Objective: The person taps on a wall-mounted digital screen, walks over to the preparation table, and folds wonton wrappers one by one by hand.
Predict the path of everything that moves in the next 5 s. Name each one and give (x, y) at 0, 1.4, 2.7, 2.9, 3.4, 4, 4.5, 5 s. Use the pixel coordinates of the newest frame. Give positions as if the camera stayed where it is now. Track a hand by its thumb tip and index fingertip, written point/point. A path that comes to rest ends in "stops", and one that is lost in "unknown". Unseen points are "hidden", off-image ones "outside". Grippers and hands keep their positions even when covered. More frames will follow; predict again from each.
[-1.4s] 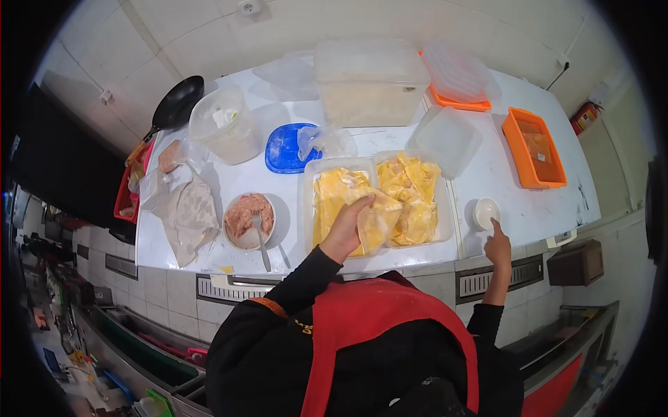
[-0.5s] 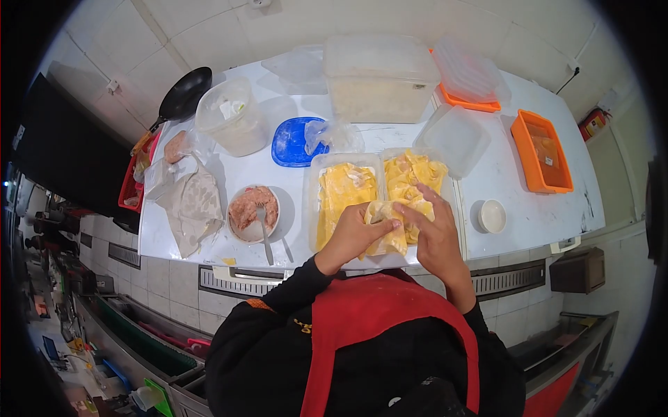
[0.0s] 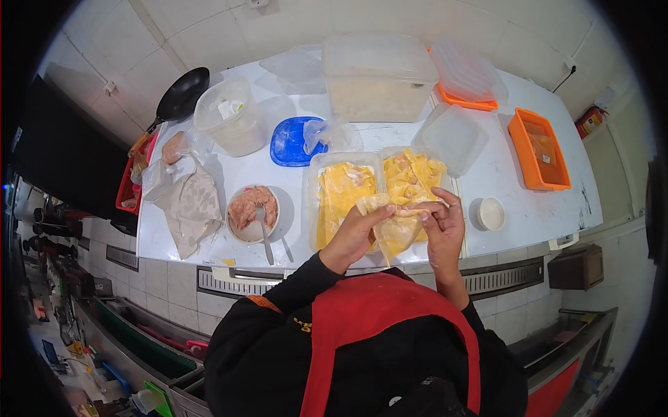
yellow wonton wrapper: (395, 224) (420, 209) hidden hidden hidden hidden hidden hidden
yellow wonton wrapper: hidden hidden hidden hidden (371, 237) (367, 211) stops
left hand: (390, 205)/(398, 196) (400, 217)/(403, 209) (353, 184)/(357, 177) (357, 185)/(357, 177) (366, 235)/(369, 205) (350, 189)/(370, 185) (368, 191)/(370, 183) (376, 202)/(374, 196)
right hand: (419, 212)/(431, 189) (435, 199)/(433, 181) (483, 208)/(484, 193) (483, 211)/(485, 199) (393, 217)/(396, 171) (461, 198)/(464, 174) (488, 240)/(488, 219) (497, 221)/(494, 200)

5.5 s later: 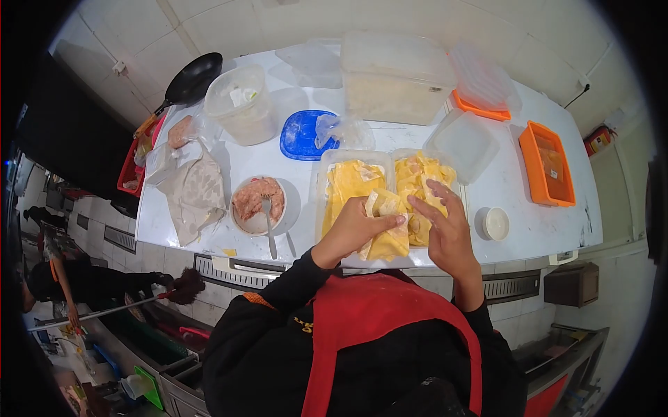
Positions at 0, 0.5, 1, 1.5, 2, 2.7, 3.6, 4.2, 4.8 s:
yellow wonton wrapper: (387, 221) (387, 210) (396, 220) (400, 223) (415, 246) (434, 216) hidden hidden hidden
yellow wonton wrapper: hidden hidden hidden hidden hidden hidden hidden (390, 230) (390, 206)
left hand: (402, 217)/(400, 208) (394, 201)/(394, 197) (405, 212)/(410, 201) (407, 226)/(400, 218) (423, 245)/(418, 241) (425, 203)/(434, 195) (360, 181)/(366, 172) (408, 220)/(422, 190) (386, 181)/(396, 179)
right hand: (436, 224)/(411, 200) (409, 223)/(414, 196) (427, 218)/(438, 187) (417, 220)/(414, 185) (432, 239)/(434, 215) (447, 193)/(447, 175) (436, 206)/(450, 183) (416, 225)/(423, 183) (489, 249)/(501, 232)

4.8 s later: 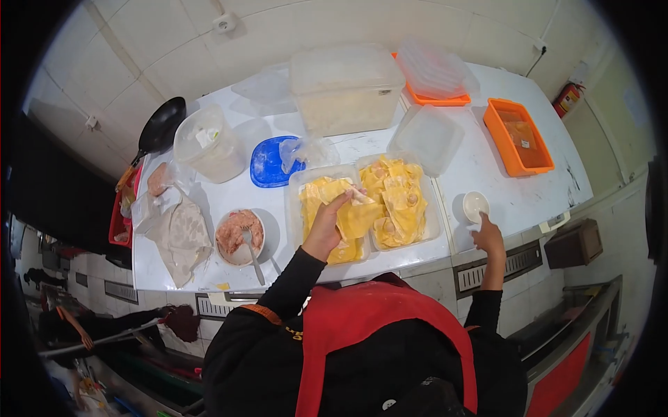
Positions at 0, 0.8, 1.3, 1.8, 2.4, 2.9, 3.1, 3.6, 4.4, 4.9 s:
yellow wonton wrapper: (357, 214) (364, 219) (372, 215) (368, 214) (385, 232) (403, 217) (403, 203) (397, 194) hidden hidden
left hand: (348, 191)/(358, 188) (376, 216)/(374, 209) (365, 196)/(373, 189) (378, 223)/(371, 216) (393, 236)/(393, 236) (389, 215)/(392, 199) (391, 219)/(395, 208) (392, 227)/(388, 221) (330, 191)/(330, 184) (355, 205)/(372, 182)
right hand: (472, 233)/(481, 214) (406, 218)/(381, 197) (396, 204)/(408, 181) (383, 217)/(372, 182) (399, 229)/(399, 205) (416, 203)/(414, 183) (415, 202)/(410, 182) (406, 218)/(406, 195) (421, 220)/(431, 187) (384, 225)/(388, 183)

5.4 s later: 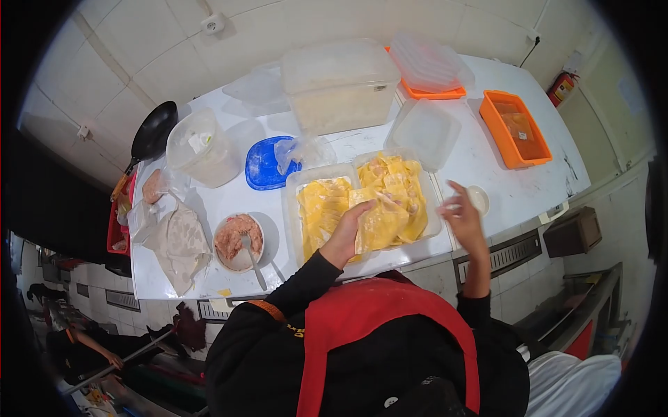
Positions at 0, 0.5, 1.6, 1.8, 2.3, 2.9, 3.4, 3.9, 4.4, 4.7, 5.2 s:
yellow wonton wrapper: (378, 219) (360, 211) (366, 219) (362, 222) (375, 230) (372, 226) (383, 244) (385, 165) hidden hidden hidden
left hand: (374, 199)/(391, 198) (366, 202)/(368, 195) (377, 217)/(376, 207) (371, 213)/(371, 208) (371, 208)/(379, 198) (377, 230)/(375, 230) (385, 233)/(385, 229) (362, 174)/(358, 159) (290, 174)/(291, 161) (292, 175)/(294, 165) (321, 239)/(321, 228)
right hand: (438, 213)/(450, 184) (481, 223)/(482, 197) (413, 219)/(383, 200) (401, 217)/(389, 191) (396, 214)/(403, 185) (386, 222)/(377, 195) (393, 228)/(389, 205) (383, 148)/(373, 135) (373, 161)/(365, 144) (369, 168)/(358, 148) (390, 168)/(385, 145)

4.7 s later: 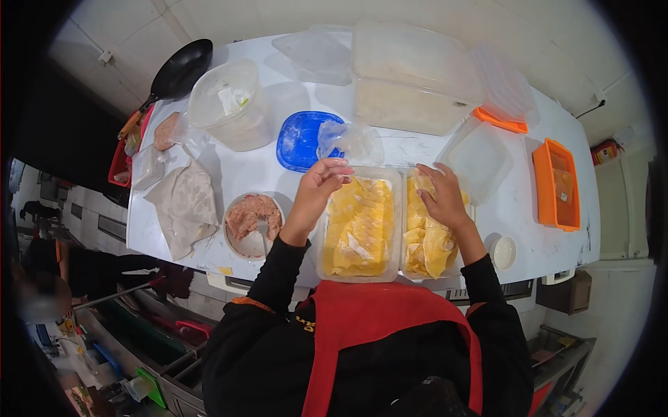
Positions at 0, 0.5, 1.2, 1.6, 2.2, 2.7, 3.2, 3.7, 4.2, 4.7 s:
yellow wonton wrapper: hidden hidden (351, 255) (406, 270) (423, 275) (370, 237) (347, 228) (378, 249) (373, 252) (401, 263)
left hand: (340, 178)/(344, 165) (347, 248)/(351, 236) (358, 253)/(358, 251) (416, 279)/(418, 265) (428, 257)/(443, 254) (371, 229)/(378, 222) (356, 237)/(360, 223) (391, 254)/(394, 241) (381, 243)/(383, 230) (408, 266)/(407, 261)
right hand: (423, 190)/(420, 166) (448, 205)/(454, 180) (456, 272)/(466, 248) (425, 284)/(438, 244) (448, 271)/(468, 240) (494, 262)/(501, 249) (510, 257)/(517, 240) (397, 284)/(400, 252) (399, 262)/(418, 233) (419, 273)/(427, 243)

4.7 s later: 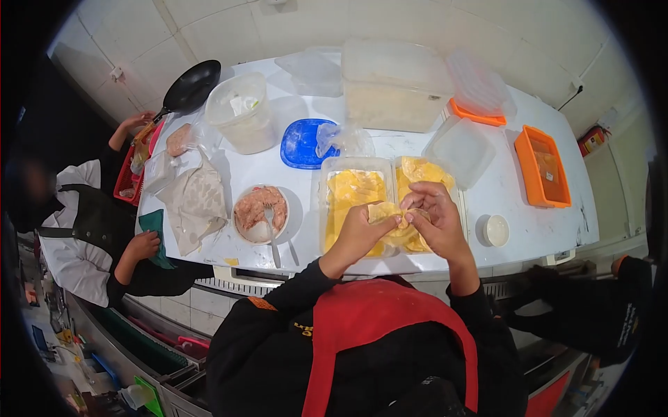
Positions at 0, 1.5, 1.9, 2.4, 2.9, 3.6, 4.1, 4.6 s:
yellow wonton wrapper: (394, 222) (425, 177) stops
yellow wonton wrapper: hidden hidden hidden (383, 237) (417, 247) (405, 231) (406, 241) (403, 242)
left hand: (398, 216)/(398, 216) (348, 228)/(350, 219) (343, 221)/(343, 217) (384, 226)/(379, 218) (400, 223)/(422, 222) (412, 218)/(411, 211) (417, 237)/(413, 227) (414, 241)/(411, 229)
right hand: (408, 216)/(410, 187) (442, 165)/(442, 145) (470, 201)/(472, 180) (392, 246)/(396, 204) (426, 232)/(438, 204) (502, 252)/(509, 233) (500, 238)/(500, 218) (444, 240)/(424, 222)

